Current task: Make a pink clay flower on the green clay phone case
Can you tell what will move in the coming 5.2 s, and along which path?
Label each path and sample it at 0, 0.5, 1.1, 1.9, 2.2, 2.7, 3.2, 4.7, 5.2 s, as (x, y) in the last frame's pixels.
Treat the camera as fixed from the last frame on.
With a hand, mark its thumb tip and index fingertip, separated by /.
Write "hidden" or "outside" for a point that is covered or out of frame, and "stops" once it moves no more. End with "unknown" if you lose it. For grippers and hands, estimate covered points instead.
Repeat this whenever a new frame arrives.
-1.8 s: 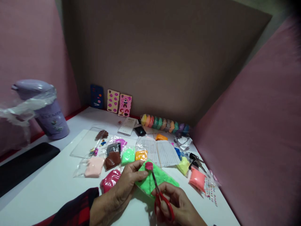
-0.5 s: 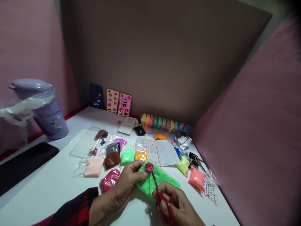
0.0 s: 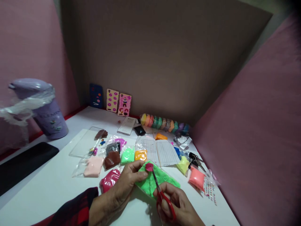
red-handled scissors: (159, 192) (159, 193) (159, 195) (155, 195) stops
left hand: (150, 174)/(151, 169) (150, 174)/(152, 168) (150, 173)/(151, 170) (152, 172)/(153, 167) (150, 174)/(152, 170) (151, 174)/(155, 169) (152, 174)/(156, 171) (153, 175)/(152, 176) (153, 175)/(153, 176)
right hand: (160, 198)/(157, 199) (156, 201)/(156, 200) (159, 203)/(157, 203) (151, 203)/(152, 201) (150, 203)/(152, 203) (151, 203)/(152, 202) (153, 201)/(153, 200) stops

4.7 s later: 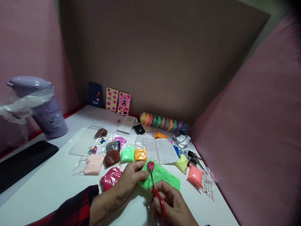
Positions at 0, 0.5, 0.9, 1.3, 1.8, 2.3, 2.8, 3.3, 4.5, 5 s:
green clay phone case: (159, 179) (159, 179) (159, 179) (159, 179) (159, 179) (160, 187) (160, 192) (160, 198) (157, 202) (157, 208)
red-handled scissors: (155, 190) (156, 191) (155, 193) (155, 196) (155, 194) (183, 168) (179, 169) (176, 170) (164, 159) (164, 159)
long wooden stick: (157, 149) (157, 149) (157, 149) (157, 149) (157, 149) (157, 149) (157, 149) (157, 149) hidden (166, 129)
left hand: (152, 173)/(152, 174) (153, 172)/(152, 174) (153, 172)/(153, 173) (153, 171)/(155, 167) (153, 171)/(154, 170) (150, 171)/(149, 168) (149, 172)/(150, 167) (147, 174)/(149, 161) (154, 176)/(153, 164) (151, 179)/(155, 165)
right hand: (154, 197)/(153, 197) (152, 196)/(154, 196) (147, 202)/(153, 198) (149, 207)/(152, 200) (151, 203)/(153, 200) (184, 171)/(180, 161) (179, 172)/(176, 167) (178, 173)/(174, 168) (168, 164)/(164, 166) (170, 164)/(166, 161)

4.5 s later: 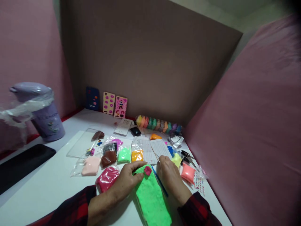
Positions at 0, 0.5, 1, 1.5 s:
green clay phone case: (151, 196) (152, 202) (152, 208) (152, 208)
long wooden stick: hidden (160, 130) (197, 158) (183, 158)
left hand: (149, 174)/(149, 163) (146, 177)/(150, 164) (144, 177)/(144, 179) (144, 188)/(144, 186)
right hand: (163, 164)/(159, 165) (165, 163)/(161, 160) (161, 176)/(161, 178) (159, 184)/(158, 188)

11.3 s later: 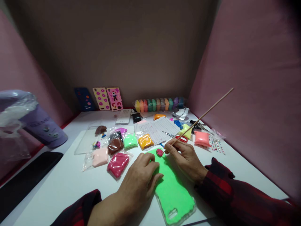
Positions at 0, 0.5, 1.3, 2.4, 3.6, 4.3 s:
long wooden stick: (199, 119) (197, 118) (200, 118) (208, 121) (228, 139) (224, 133)
left hand: (159, 172)/(162, 170) (160, 173)/(162, 169) (160, 173)/(162, 172) (160, 173)/(161, 171) (160, 172)/(162, 168) (161, 171)/(163, 160)
right hand: (167, 144)/(166, 154) (167, 144)/(166, 154) (167, 144)/(166, 153) (166, 149)/(165, 155) stops

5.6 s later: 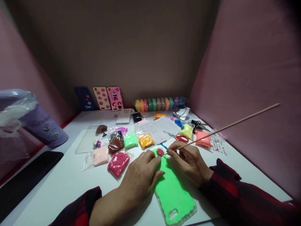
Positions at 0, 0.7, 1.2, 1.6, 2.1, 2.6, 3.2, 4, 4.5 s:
long wooden stick: (221, 129) (217, 129) (218, 128) (227, 134) (234, 139) (234, 143) (235, 151) (236, 160) (235, 162)
right hand: (169, 150)/(169, 155) (169, 150)/(168, 155) (170, 151)/(168, 156) (169, 152)/(167, 157) (169, 154)/(167, 157) (170, 155)/(168, 159) stops

